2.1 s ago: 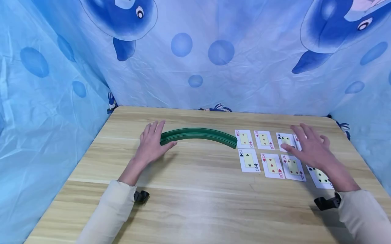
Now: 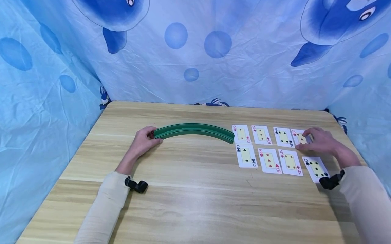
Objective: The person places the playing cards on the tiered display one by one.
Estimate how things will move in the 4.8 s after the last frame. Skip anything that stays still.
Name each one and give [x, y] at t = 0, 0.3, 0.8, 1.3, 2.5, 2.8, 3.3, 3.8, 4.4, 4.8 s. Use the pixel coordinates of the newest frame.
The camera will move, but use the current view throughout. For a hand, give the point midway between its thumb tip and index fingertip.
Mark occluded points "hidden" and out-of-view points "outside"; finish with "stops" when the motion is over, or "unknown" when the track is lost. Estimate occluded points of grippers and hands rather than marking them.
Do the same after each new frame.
five of hearts playing card: [302, 140] [302, 140] [302, 140] [302, 139] [306, 139] [309, 138] [311, 140] [309, 134] [282, 123] [256, 119]
right hand: [301, 143] [301, 143] [300, 143] [299, 143] [302, 138] [306, 137] [315, 135] [313, 130] [286, 121] [259, 116]

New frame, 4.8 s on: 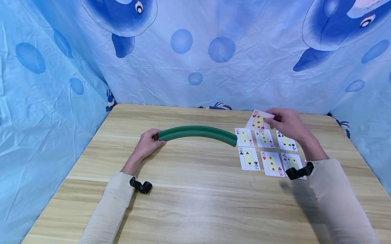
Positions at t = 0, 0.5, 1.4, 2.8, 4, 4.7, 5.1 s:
five of hearts playing card: [259, 121] [235, 118] [188, 121] [169, 124] stops
right hand: [262, 119] [237, 114] [188, 116] [168, 119] [213, 117] [263, 130] [289, 138]

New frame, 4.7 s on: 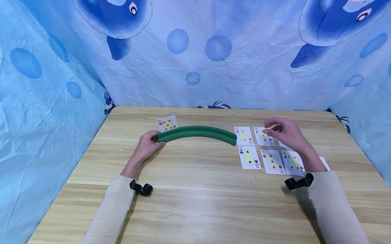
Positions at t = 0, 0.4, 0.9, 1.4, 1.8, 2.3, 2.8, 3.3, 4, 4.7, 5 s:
five of spades playing card: [320, 169] [320, 169] [320, 169] [320, 169] [320, 169] [322, 170] [325, 170] [328, 171] [328, 167] [309, 148] [291, 139]
right hand: [262, 128] [289, 135] [309, 152] [317, 170] [315, 172] [315, 171] [321, 170] [324, 168] [334, 162] [314, 144] [298, 136]

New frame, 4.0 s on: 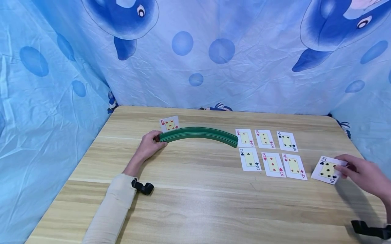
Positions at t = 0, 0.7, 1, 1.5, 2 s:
five of spades playing card: [328, 170] [309, 151] [292, 142] [266, 132] [235, 126]
right hand: [334, 165] [315, 147] [298, 139] [268, 129] [236, 122]

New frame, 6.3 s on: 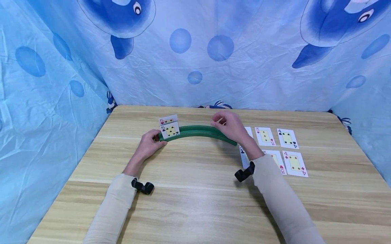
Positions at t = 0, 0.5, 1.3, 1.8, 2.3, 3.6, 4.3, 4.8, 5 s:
right hand: [209, 122] [233, 123] [272, 126] [282, 132] [282, 141] [284, 141] [285, 135] [288, 136] [291, 134]

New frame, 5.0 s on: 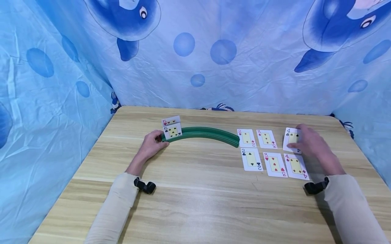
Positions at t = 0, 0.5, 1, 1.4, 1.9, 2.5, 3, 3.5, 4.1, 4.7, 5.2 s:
black four playing card: [293, 140] [296, 140] [289, 131] [271, 123] [246, 117] [221, 114] [204, 115] [196, 118] [191, 120] [190, 120] [190, 123]
right hand: [292, 137] [300, 135] [294, 128] [276, 120] [249, 114] [222, 110] [205, 111] [196, 114] [190, 114] [190, 116] [189, 118]

